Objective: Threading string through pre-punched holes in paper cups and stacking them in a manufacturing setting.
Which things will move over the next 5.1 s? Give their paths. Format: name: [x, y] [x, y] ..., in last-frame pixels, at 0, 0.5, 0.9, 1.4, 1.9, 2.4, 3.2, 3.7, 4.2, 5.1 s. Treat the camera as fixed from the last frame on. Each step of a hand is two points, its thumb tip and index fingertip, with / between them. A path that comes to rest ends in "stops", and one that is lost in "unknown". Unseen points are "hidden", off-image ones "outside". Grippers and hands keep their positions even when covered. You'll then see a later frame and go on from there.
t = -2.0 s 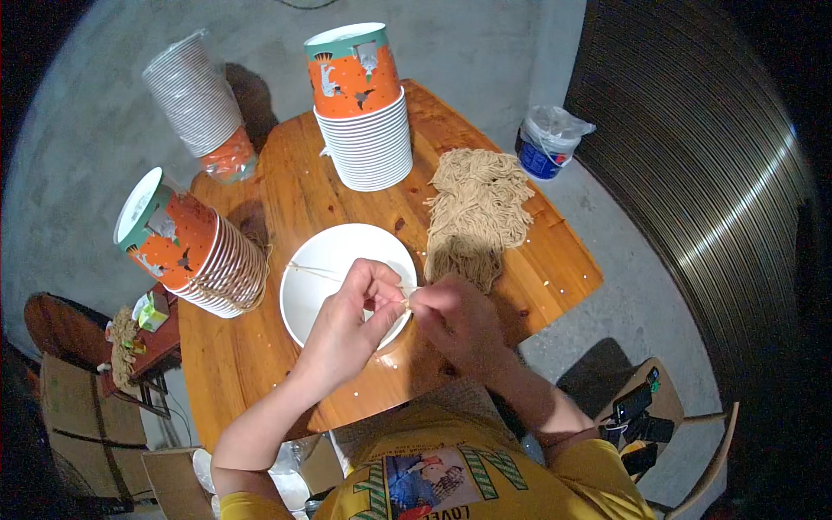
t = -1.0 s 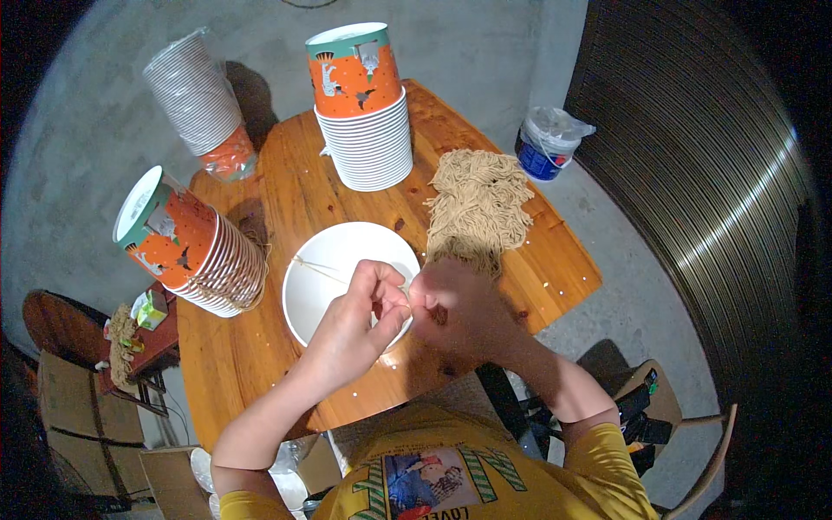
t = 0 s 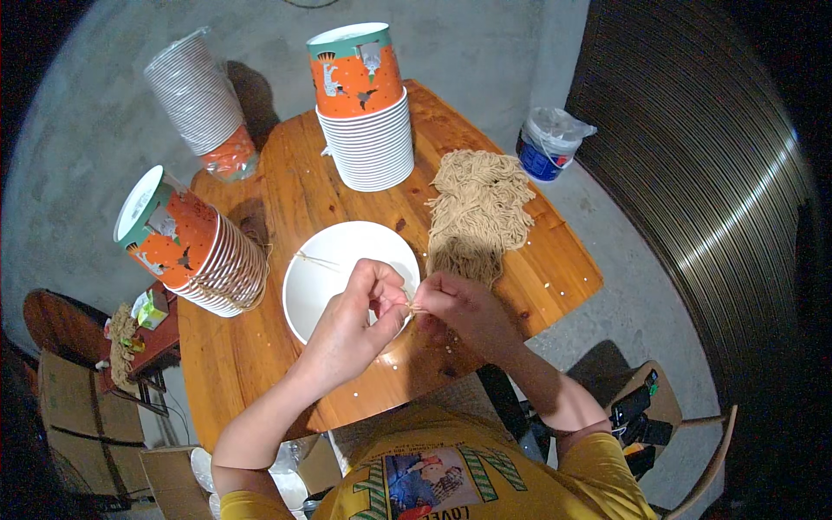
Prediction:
orange printed paper cup: [342, 274] [344, 276] [343, 274] [342, 273] [346, 275] [350, 285] [395, 257] [378, 262] stops
piece of tan twine: [337, 269] [340, 272] [339, 272] [339, 271] [348, 279] [366, 299] [409, 282] [396, 283] stops
left hand: [402, 308]/[391, 287] [407, 316]/[401, 285] [397, 310]/[392, 305] [395, 309]/[390, 306] [369, 321]/[368, 309] [393, 363]/[401, 356] [373, 330]/[378, 329] [369, 329]/[374, 323] [364, 338]/[372, 336] [359, 333]/[368, 334]
right hand: [420, 298]/[420, 306] [418, 300]/[418, 303] [421, 319]/[419, 321] [417, 339]/[415, 336] [405, 355]/[408, 349] [399, 391]/[402, 378] [394, 393]/[403, 390] stops

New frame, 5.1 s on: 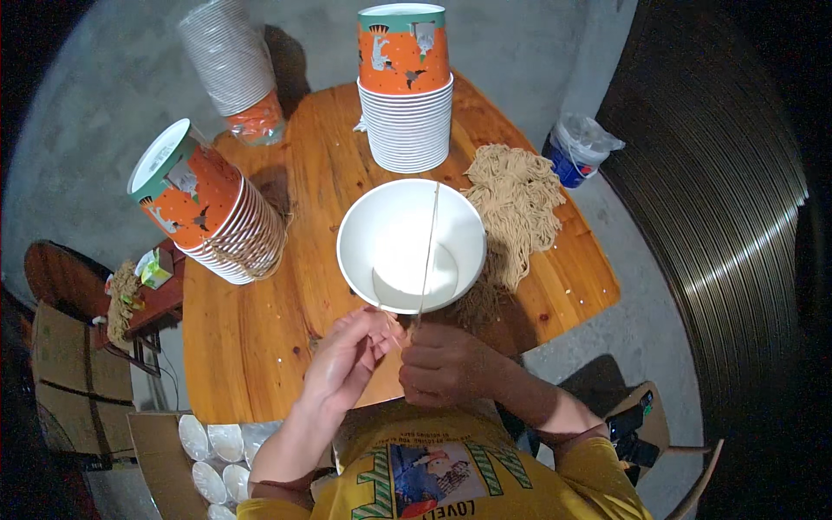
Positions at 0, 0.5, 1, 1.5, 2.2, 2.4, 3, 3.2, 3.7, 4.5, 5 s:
orange printed paper cup: [411, 247] [408, 244] [374, 229] [136, 161] [148, 159] [164, 171] [178, 179] stops
orange printed paper cup: [403, 51] [403, 51] [403, 51] [403, 51] [403, 51] [403, 51] [403, 51] [403, 51] [399, 49] [406, 67] [342, 237]
piece of tan twine: [426, 270] [443, 256] [345, 178] [231, 95] [206, 174] [213, 186] [237, 206] hidden hidden hidden hidden
left hand: [380, 315]/[389, 318] [368, 323]/[372, 306] [298, 316]/[275, 239] [151, 249]/[43, 195] [139, 154]/[94, 122] [151, 166]/[109, 130] [162, 181]/[123, 147] [146, 203]/[109, 175] [290, 282]/[277, 258] [372, 156]/[336, 101] [338, 290]/[345, 250]
right hand: [408, 384]/[422, 379] [426, 364]/[430, 351] [465, 221]/[464, 213] [248, 85]/[241, 93] [207, 147]/[200, 141] [212, 165]/[204, 161] [230, 186]/[225, 180] [288, 148]/[281, 132] [425, 30]/[426, 16] [499, 104]/[510, 102] [482, 251]/[474, 241]

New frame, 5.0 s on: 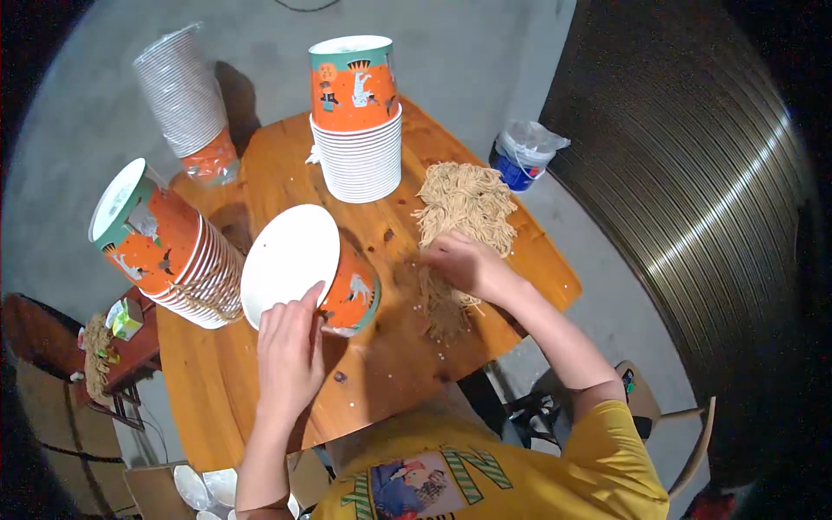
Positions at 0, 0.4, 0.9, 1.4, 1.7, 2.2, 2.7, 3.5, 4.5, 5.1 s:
piece of tan twine: hidden hidden hidden hidden [393, 327] [363, 361] [358, 357] [366, 323] [351, 334] [355, 314]
left hand: [314, 324]/[315, 286] [324, 348]/[341, 304] [334, 340]/[344, 306] [402, 345]/[390, 306] [372, 362]/[381, 365] [361, 366]/[365, 378] [351, 357]/[352, 367] [333, 338]/[329, 327] [336, 320]/[334, 304] [344, 306]/[339, 310]
right hand: [443, 267]/[434, 259] [464, 266]/[456, 256] [452, 261]/[450, 254] [414, 317]/[411, 307] [425, 300]/[426, 290] [377, 374]/[367, 351] [366, 363]/[369, 354] [369, 327]/[377, 329] [361, 320]/[369, 322] [366, 315]/[368, 314]

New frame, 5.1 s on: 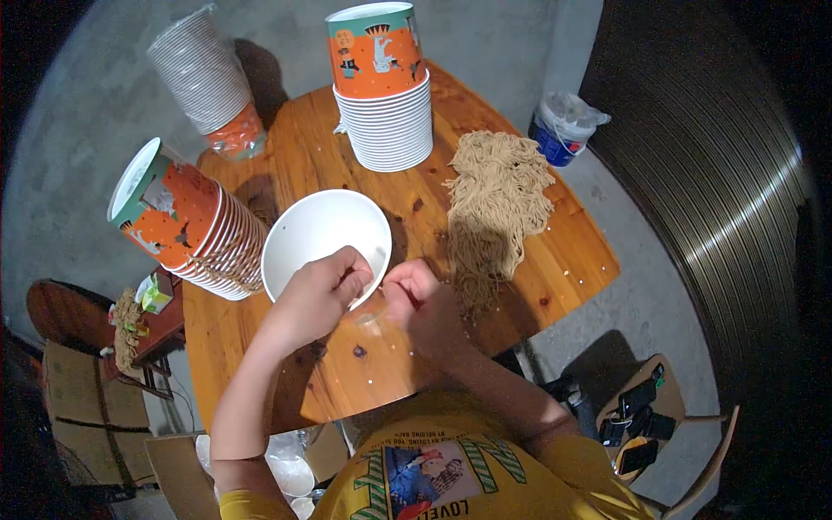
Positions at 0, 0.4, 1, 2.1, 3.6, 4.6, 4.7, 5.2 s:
piece of tan twine: [377, 287] [376, 264] [391, 284] [402, 265] [396, 271] stops
left hand: [364, 279]/[360, 283] [354, 254]/[348, 258] [382, 287]/[384, 284] [391, 270]/[391, 275] [384, 277]/[385, 250] [382, 273]/[373, 267] [379, 273]/[370, 267] [380, 270]/[367, 270]
right hand: [388, 288]/[391, 287] [388, 265]/[389, 255] [381, 267]/[381, 270] [399, 222]/[391, 234] [398, 275]/[403, 264] stops

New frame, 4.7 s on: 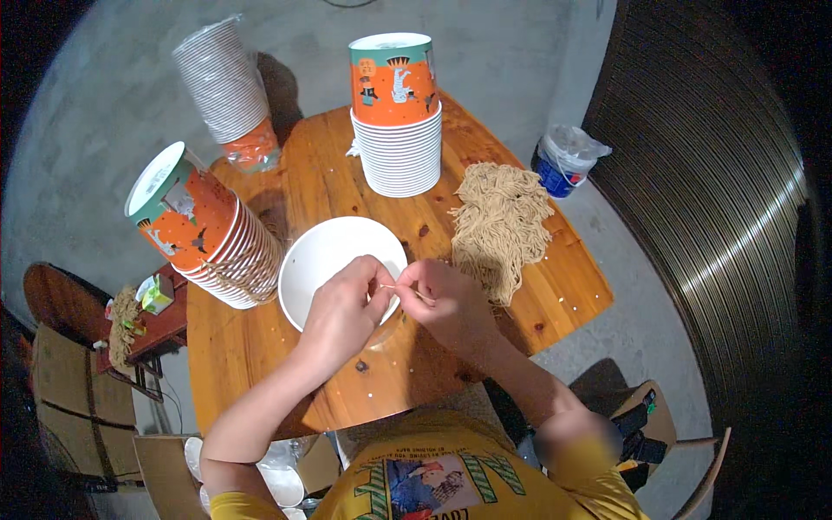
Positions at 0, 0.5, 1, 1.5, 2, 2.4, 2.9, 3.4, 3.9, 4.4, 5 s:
orange printed paper cup: [339, 272] [339, 272] [338, 276] [348, 283] [351, 285] [349, 286] [348, 287] [346, 285] stops
piece of tan twine: [397, 289] [398, 288] [398, 286] [407, 295] [410, 301] [413, 305] [411, 304] [412, 299] [409, 313] [404, 318] [405, 310]
left hand: [387, 291]/[379, 286] [388, 289]/[376, 289] [392, 289]/[382, 277] [403, 301]/[390, 283] [407, 301]/[390, 281] [408, 301]/[393, 281] [405, 298]/[392, 279] [404, 303]/[401, 288] [402, 300]/[398, 298] stops
right hand: [403, 292]/[410, 287] [401, 293]/[409, 285] [409, 285]/[413, 283] [424, 306]/[423, 297] [425, 303]/[430, 297] [422, 302]/[424, 304] [419, 300]/[423, 302] [418, 294]/[420, 310] [417, 312]/[416, 336] [407, 326]/[410, 341] [408, 316]/[410, 313]

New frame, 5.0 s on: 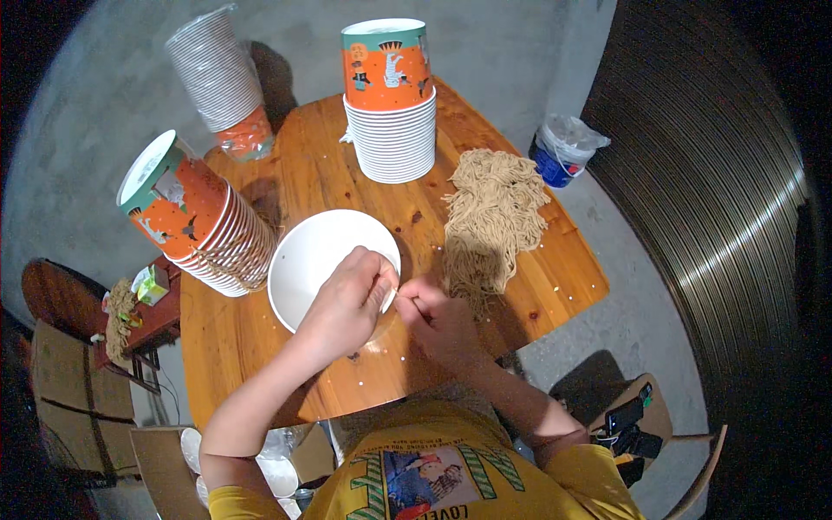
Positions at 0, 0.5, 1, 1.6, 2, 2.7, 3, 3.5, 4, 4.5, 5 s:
orange printed paper cup: [331, 268] [338, 268] [362, 262] [385, 249] [382, 247] [373, 238] [352, 282] [344, 283] stops
piece of tan twine: [395, 296] [404, 308] [388, 355] [380, 358] [374, 353] [386, 287] [394, 250] [394, 258] [406, 261] stops
left hand: [389, 283]/[384, 286] [357, 298]/[359, 287] [382, 338]/[399, 335] [373, 323]/[389, 323] [351, 308]/[365, 311] [391, 303]/[380, 282] [304, 294]/[294, 300] [426, 381]/[407, 361] [406, 364]/[401, 356] [373, 359]/[367, 348] [361, 343]/[362, 326]
right hand: [398, 302]/[401, 300] [411, 344]/[408, 340] [392, 387]/[396, 388] [392, 400]/[394, 392] [392, 397]/[395, 390] [439, 431]/[425, 434] [486, 258]/[478, 282] [450, 266]/[452, 286] [441, 329]/[438, 320] [422, 341]/[434, 343] [420, 331]/[429, 335]

